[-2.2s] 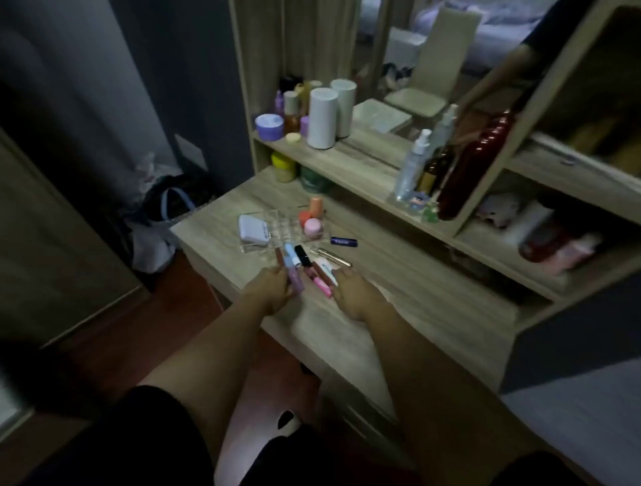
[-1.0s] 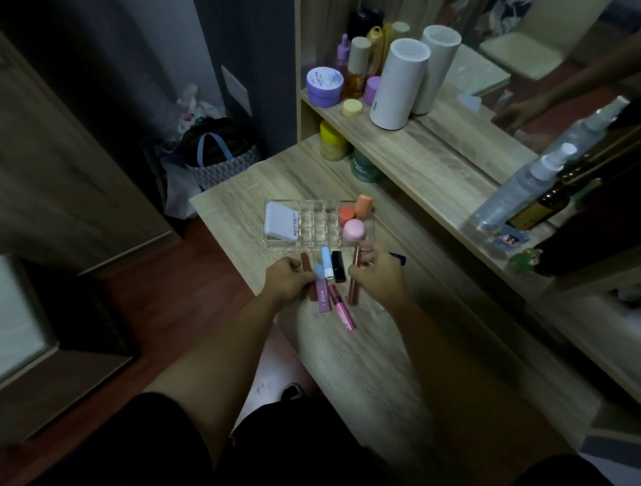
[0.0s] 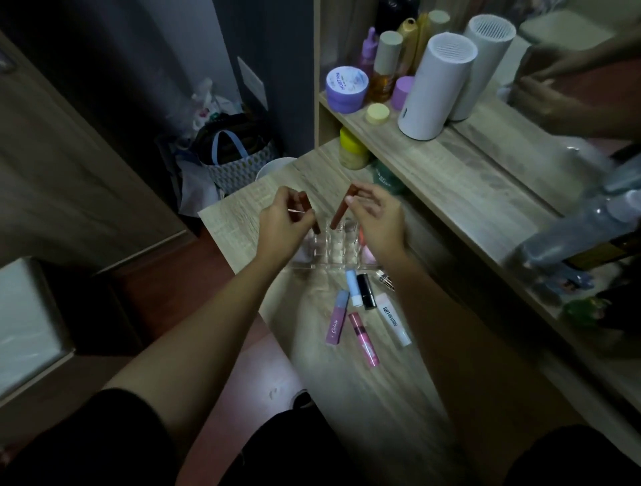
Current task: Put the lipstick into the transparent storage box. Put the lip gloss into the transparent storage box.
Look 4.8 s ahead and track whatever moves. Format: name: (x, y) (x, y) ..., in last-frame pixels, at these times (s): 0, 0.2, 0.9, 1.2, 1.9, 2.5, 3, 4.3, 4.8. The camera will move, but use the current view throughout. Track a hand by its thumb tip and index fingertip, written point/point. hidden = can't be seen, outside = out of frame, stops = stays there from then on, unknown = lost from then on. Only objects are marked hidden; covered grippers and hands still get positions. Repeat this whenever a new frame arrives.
slim brown lipstick: (309, 212) (316, 209) (323, 216) stops
purple lip tint with blue cap: (338, 317) (338, 317) (338, 317) (338, 317) (339, 301) (321, 265) (318, 229) stops
gold lip gloss with silver top: (386, 280) (386, 280) (386, 280) (386, 280) (390, 281) (395, 238) (358, 213) (353, 214) (351, 217)
left hand: (311, 211)/(302, 204) (318, 213)/(309, 204) (319, 225)/(306, 199) (321, 245)/(309, 222) (347, 302)/(331, 299) (323, 256)/(317, 252) (325, 231)/(319, 227) (329, 238)/(318, 229) (335, 229)/(322, 212)
right hand: (349, 203)/(352, 185) (342, 209)/(344, 191) (343, 222)/(350, 195) (368, 233)/(374, 206) (406, 297)/(403, 286) (389, 252)/(388, 243) (356, 221)/(358, 210) (331, 212)/(335, 193) (353, 205)/(358, 182)

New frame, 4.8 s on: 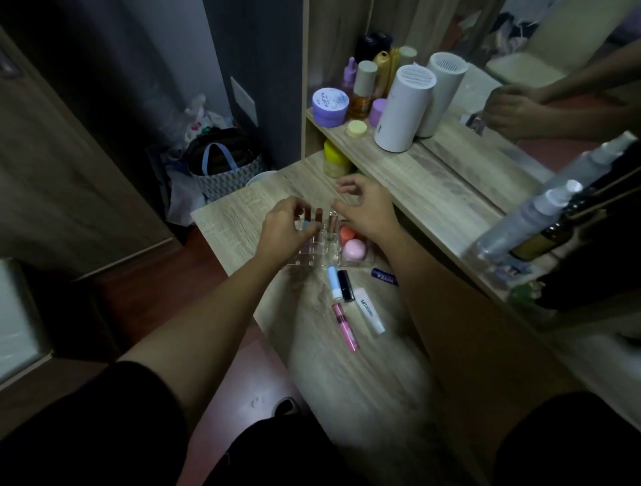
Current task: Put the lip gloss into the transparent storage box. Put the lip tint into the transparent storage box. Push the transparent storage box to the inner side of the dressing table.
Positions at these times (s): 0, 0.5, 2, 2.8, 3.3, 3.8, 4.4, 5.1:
bright pink lip gloss: (346, 327) (348, 335) (318, 221) (320, 228) stops
white lip gloss tube: (370, 311) (370, 311) (342, 232) (334, 238) (334, 233) stops
light blue lip balm: (335, 283) (335, 283) (335, 283) (335, 283) (335, 283) (323, 281) (298, 246) (304, 248)
navy Nivea lip balm: (385, 277) (385, 277) (385, 277) (385, 277) (385, 277) (370, 292) (325, 245) (319, 249)
left hand: (317, 225)/(306, 210) (354, 318)/(354, 316) (322, 225)/(320, 218) (322, 231)/(315, 221) (327, 257)/(324, 252) (328, 295)/(319, 287) (305, 252)/(298, 246) (302, 250)/(298, 254)
right hand: (333, 203)/(338, 183) (371, 299)/(372, 295) (351, 233)/(352, 224) (343, 236)/(343, 227) (379, 254)/(376, 245) (369, 298)/(373, 286) (324, 256)/(330, 240) (324, 264)/(329, 248)

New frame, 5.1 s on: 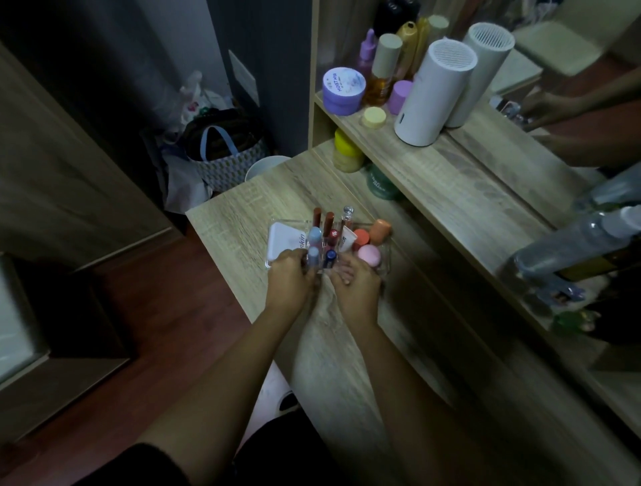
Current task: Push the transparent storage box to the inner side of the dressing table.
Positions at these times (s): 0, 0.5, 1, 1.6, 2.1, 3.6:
black lipstick: hidden (362, 286) (356, 256) (347, 258) stops
transparent storage box: (330, 248) (330, 248) (330, 248) (330, 248) (330, 248) (375, 292)
left hand: (311, 259)/(306, 263) (328, 317)/(326, 296) (335, 326)/(334, 291) (334, 325)/(334, 292) (332, 321)/(329, 291) (341, 308)/(339, 252)
right hand: (335, 275)/(340, 256) (354, 289)/(363, 272) (353, 268)/(361, 248) (346, 269)/(354, 250) (350, 271)/(359, 249) (398, 337)/(435, 305)

